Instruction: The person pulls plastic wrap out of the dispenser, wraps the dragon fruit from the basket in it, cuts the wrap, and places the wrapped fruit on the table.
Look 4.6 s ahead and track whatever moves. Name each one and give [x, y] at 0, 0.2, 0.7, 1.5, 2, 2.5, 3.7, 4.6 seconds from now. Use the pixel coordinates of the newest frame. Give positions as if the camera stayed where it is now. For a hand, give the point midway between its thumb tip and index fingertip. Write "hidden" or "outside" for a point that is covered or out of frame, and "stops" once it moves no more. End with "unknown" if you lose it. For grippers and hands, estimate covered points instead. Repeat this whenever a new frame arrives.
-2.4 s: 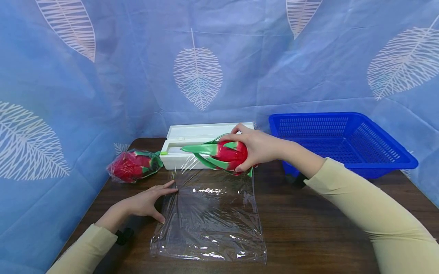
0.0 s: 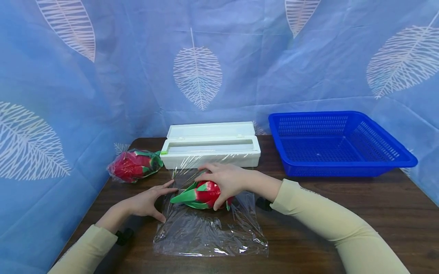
clear plastic wrap sheet: [211, 215] [211, 215] [211, 215] [211, 215] [211, 215] [210, 216] [210, 211] [209, 190]
right hand: [209, 194] [208, 192] [210, 194] [247, 189] [264, 242] [270, 254] [269, 223] [262, 186]

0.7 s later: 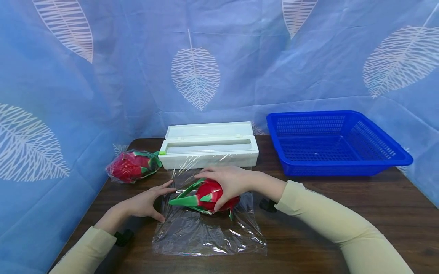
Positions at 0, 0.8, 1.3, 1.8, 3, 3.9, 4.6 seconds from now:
clear plastic wrap sheet: [210, 216] [210, 216] [210, 216] [209, 216] [209, 211] [208, 190] [207, 188]
left hand: [177, 204] [167, 206] [168, 247] [167, 252] [165, 245] [161, 194] [192, 173]
right hand: [209, 193] [245, 188] [263, 241] [269, 252] [267, 222] [260, 185] [238, 172]

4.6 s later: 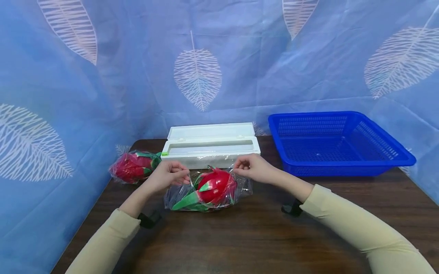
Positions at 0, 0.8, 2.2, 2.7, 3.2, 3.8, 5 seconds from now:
red dragon fruit with long green leaves: [211, 190] [212, 191] [214, 192] [214, 190] [213, 187] [211, 180] [211, 176]
clear plastic wrap sheet: [209, 188] [212, 190] [212, 190] [214, 189] [213, 186] [212, 179] [212, 176]
left hand: [194, 174] [210, 195] [211, 188] [211, 185] [211, 180] [211, 171] [210, 163]
right hand: [240, 173] [234, 176] [240, 182] [234, 176] [233, 176] [232, 166] [232, 162]

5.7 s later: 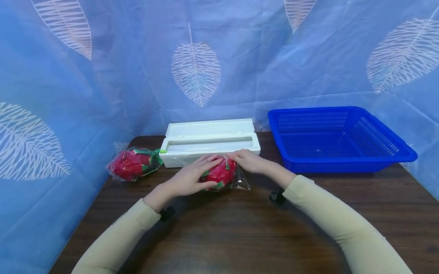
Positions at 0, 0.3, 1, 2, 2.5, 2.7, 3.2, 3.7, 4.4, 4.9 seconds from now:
left hand: [224, 173] [226, 174] [226, 171] [226, 170] [226, 170] [226, 170] [226, 170] [226, 170] [224, 169] [203, 159]
right hand: [232, 158] [239, 155] [254, 190] [243, 160] [241, 161] [240, 155] [240, 162] [240, 162] [237, 159] [230, 167]

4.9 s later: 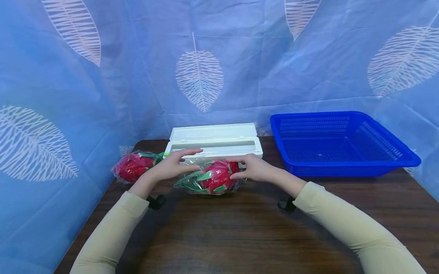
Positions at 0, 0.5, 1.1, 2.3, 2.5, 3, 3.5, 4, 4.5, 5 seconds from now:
left hand: [206, 162] [182, 180] [182, 178] [188, 181] [188, 182] [187, 183] [186, 185] [175, 173] [169, 154] [177, 152]
right hand: [232, 170] [231, 169] [232, 169] [231, 167] [230, 167] [231, 169] [231, 170] [227, 152] [207, 137] [190, 144]

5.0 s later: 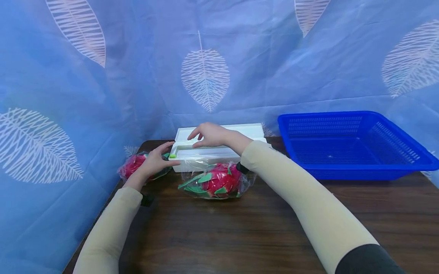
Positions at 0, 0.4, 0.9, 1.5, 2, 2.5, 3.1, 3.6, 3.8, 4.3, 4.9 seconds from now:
small green slide cutter: [172, 156] [172, 156] [172, 156] [172, 156] [172, 156] [172, 156] [175, 155] [176, 156] [176, 157] [181, 157] [188, 156]
right hand: [195, 144] [194, 147] [190, 150] [189, 149] [186, 155] [178, 158] [181, 158] [180, 158] [182, 158] [187, 159] [194, 158]

